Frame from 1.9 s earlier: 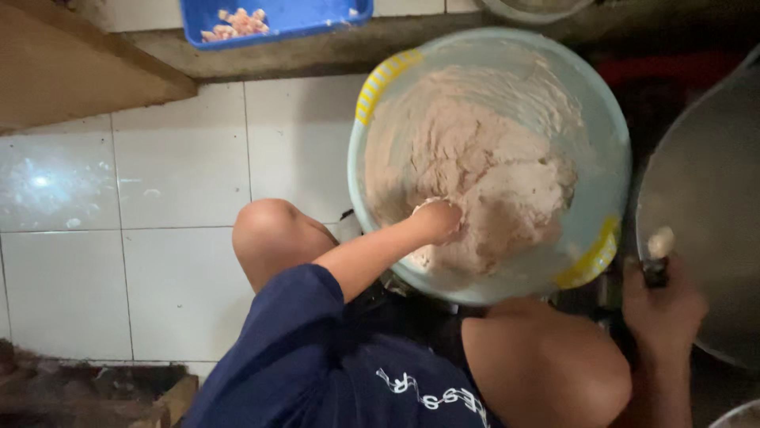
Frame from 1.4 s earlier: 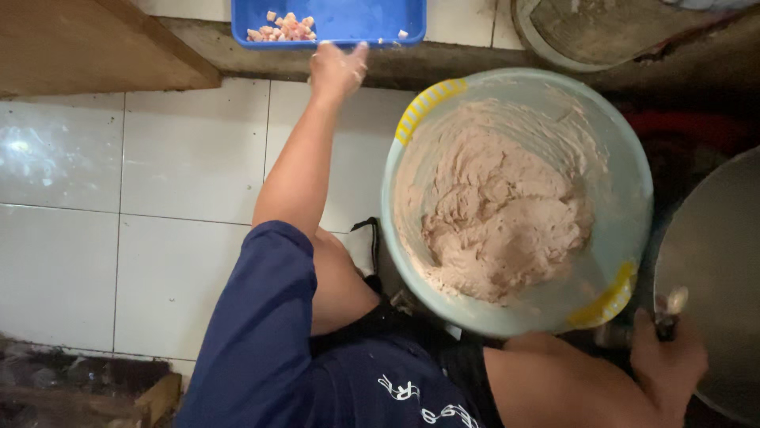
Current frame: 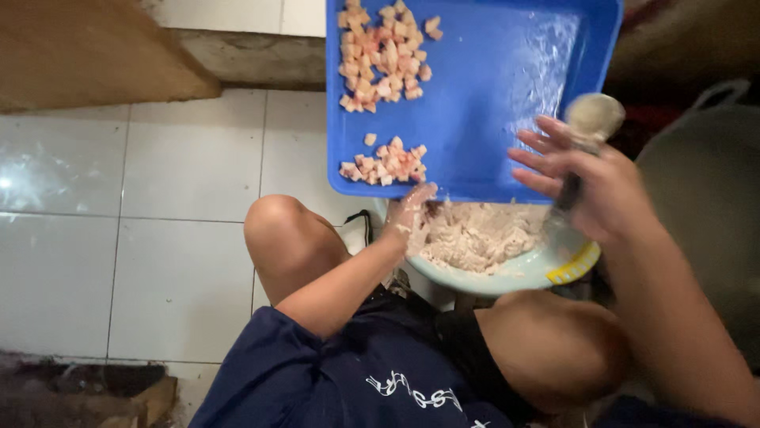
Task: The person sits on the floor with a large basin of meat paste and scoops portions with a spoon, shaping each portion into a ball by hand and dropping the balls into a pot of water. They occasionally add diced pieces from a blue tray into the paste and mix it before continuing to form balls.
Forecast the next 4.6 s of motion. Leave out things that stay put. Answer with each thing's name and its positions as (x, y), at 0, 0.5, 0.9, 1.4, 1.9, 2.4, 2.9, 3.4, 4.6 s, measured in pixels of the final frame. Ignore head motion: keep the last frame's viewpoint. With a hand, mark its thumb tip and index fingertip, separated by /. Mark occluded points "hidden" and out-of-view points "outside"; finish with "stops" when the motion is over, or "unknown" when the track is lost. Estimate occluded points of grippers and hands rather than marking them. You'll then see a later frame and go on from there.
blue plastic tray: (465, 86) (434, 125) (495, 116) (505, 133) (462, 67) (301, 24) (304, 33) (338, 45) (338, 45)
round metal scoop spoon: (585, 140) (548, 152) (504, 83) (480, 54) (593, 62) (586, 159) (585, 159) (567, 162) (621, 298)
handful of diced meat pieces: (382, 53) (382, 53) (382, 53) (448, 82) (550, 96) (558, 176) (510, 209) stops
left hand: (430, 186)/(425, 182) (423, 185)/(419, 182) (453, 216)/(448, 204) (461, 217)/(455, 208) (424, 162)/(423, 165) (298, 46)/(311, 60) (315, 39)/(303, 35) (391, 147)/(383, 133) (475, 278)/(460, 261)
right hand: (553, 162)/(540, 122) (533, 111)/(519, 99) (486, 78)/(465, 75) (461, 44)/(450, 49) (559, 70)/(543, 70) (553, 177)/(558, 170) (569, 170)/(583, 158) (567, 178)/(569, 156) (622, 308)/(641, 302)

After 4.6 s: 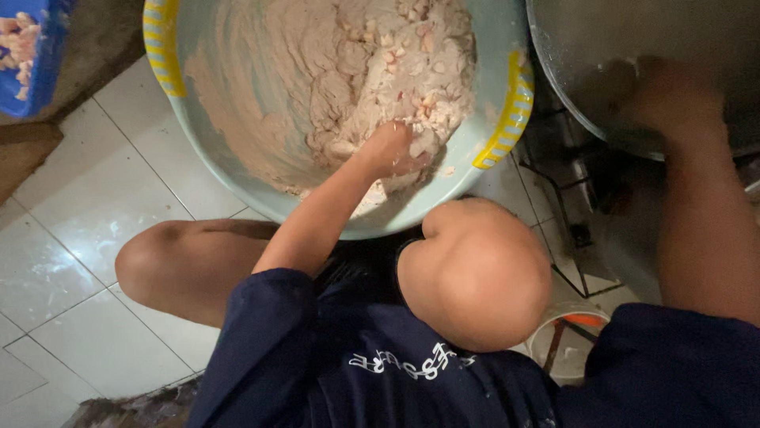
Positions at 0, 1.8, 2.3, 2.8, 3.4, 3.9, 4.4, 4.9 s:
round metal scoop spoon: (620, 78) hidden (590, 80) (460, 148) (619, 63) (620, 105) (503, 121) (451, 148)
left hand: (431, 160)/(411, 147) (455, 145)/(434, 134) (444, 144)/(443, 143) (456, 161)/(442, 148) (424, 171)/(407, 170) (411, 182)/(404, 179) (416, 140)/(421, 140) (442, 163)/(431, 148)

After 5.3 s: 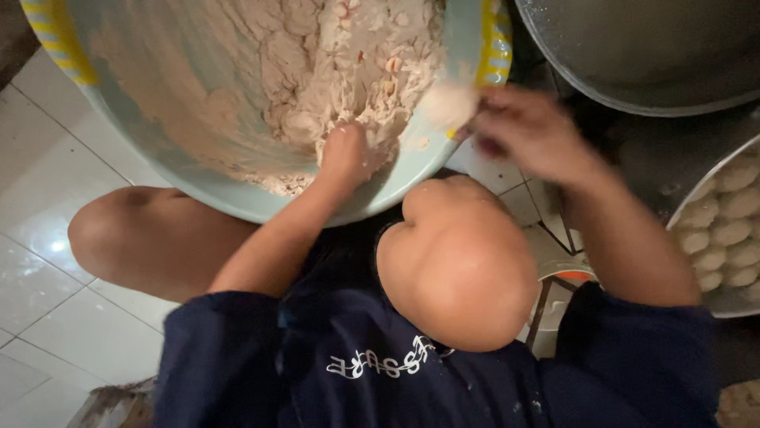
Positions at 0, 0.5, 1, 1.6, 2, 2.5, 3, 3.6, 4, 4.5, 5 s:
round metal scoop spoon: (456, 109) (659, 17) (465, 114) (466, 103) outside (486, 89) (434, 126) (558, 49) (634, 2) (659, 7) (471, 84)
meat paste ball: hidden hidden (399, 124) (457, 97) outside hidden hidden hidden hidden hidden hidden
meat paste ball: hidden hidden hidden hidden hidden (385, 109) (416, 121) hidden hidden hidden hidden
left hand: (392, 146)/(370, 136) (401, 137)/(382, 126) (421, 129)/(405, 114) (402, 134)/(377, 138) (399, 130)/(376, 117) (409, 120)/(398, 115) (407, 130)/(400, 109) (367, 107)/(345, 105) (362, 115)/(343, 113) (391, 103)/(379, 108) (418, 105)/(404, 81)
right hand: (485, 115)/(467, 101) (658, 33)/(658, 16) (491, 125)/(485, 112) (497, 112)/(480, 89) (628, 21)/outside (515, 111)/(513, 93) (448, 137)/(431, 113) outside (639, 35)/(659, 21) (655, 38)/(663, 14) (482, 110)/(485, 92)

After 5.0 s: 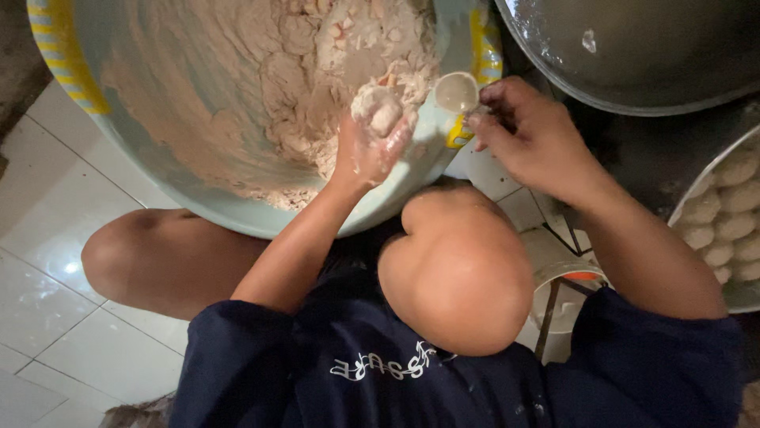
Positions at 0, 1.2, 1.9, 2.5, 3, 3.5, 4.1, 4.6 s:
round metal scoop spoon: (462, 96) hidden (436, 128) hidden hidden (435, 106) (518, 6) hidden
meat paste ball: hidden hidden hidden hidden hidden (399, 122) outside hidden
left hand: (413, 118)/(399, 96) (409, 139)/(383, 150) (422, 136)/(418, 127) (397, 130)/(367, 126) (401, 130)/(382, 126) (424, 123)/(413, 115) (402, 136)/(371, 145) (416, 105)/(408, 106)
right hand: (474, 120)/(476, 103) outside (447, 143)/(435, 113) unknown

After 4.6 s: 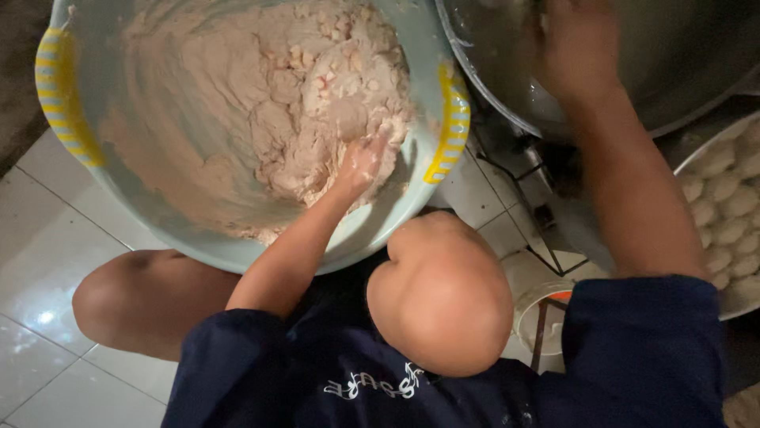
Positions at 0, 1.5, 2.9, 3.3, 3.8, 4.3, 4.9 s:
round metal scoop spoon: hidden (583, 41) (560, 27) (605, 12) (513, 73) (411, 145) (499, 37)
meat paste ball: hidden hidden hidden hidden hidden (400, 140) (495, 26)
left hand: (395, 141)/(389, 142) (366, 120)/(349, 138) (352, 167)/(342, 168) (357, 122)/(336, 127) (373, 112)/(363, 132) (402, 151)/(400, 142) (396, 139)/(374, 134)
right hand: (539, 23)/(542, 5) (588, 70)/(594, 47) (563, 50)/(559, 38) (602, 57)/(610, 25) (515, 108)/(521, 89) (428, 165)/(419, 129) (510, 60)/(497, 53)

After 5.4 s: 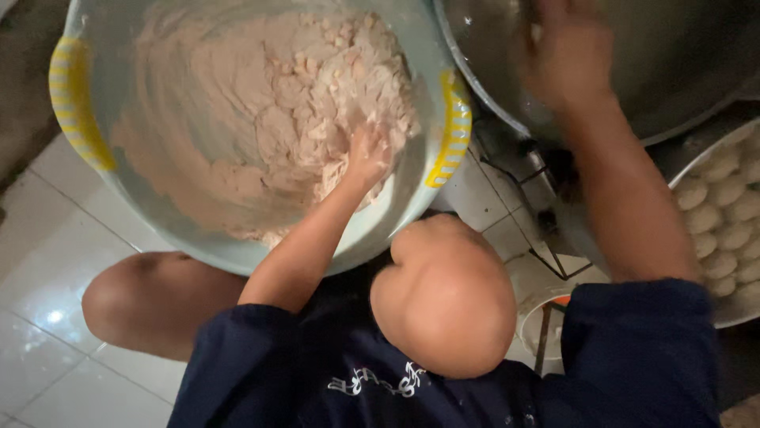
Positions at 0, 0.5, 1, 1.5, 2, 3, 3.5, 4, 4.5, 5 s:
round metal scoop spoon: (462, 90) (426, 135) (501, 68) (562, 35) (419, 127) (544, 46) outside (464, 102) (420, 139) (520, 9)
meat paste ball: hidden (416, 131) (497, 58) (551, 21) hidden hidden hidden hidden hidden hidden
meat paste ball: hidden hidden hidden hidden hidden hidden hidden (377, 128) (408, 136) outside
left hand: (401, 125)/(395, 127) (424, 139)/(416, 131) (384, 174)/(360, 170) (373, 108)/(355, 122) (409, 136)/(391, 124) (331, 168)/(328, 177) (369, 104)/(344, 96) (398, 130)/(392, 126) (394, 142)/(395, 139) (392, 104)/(360, 115)
right hand: (528, 29)/(535, 4) (445, 154)/(436, 128) (515, 89)/(500, 78) (564, 63)/(573, 42) (439, 155)/(437, 117) (572, 15)/outside (600, 23)/outside (485, 128)/(485, 112) (432, 149)/(414, 130) (522, 20)/(524, 4)

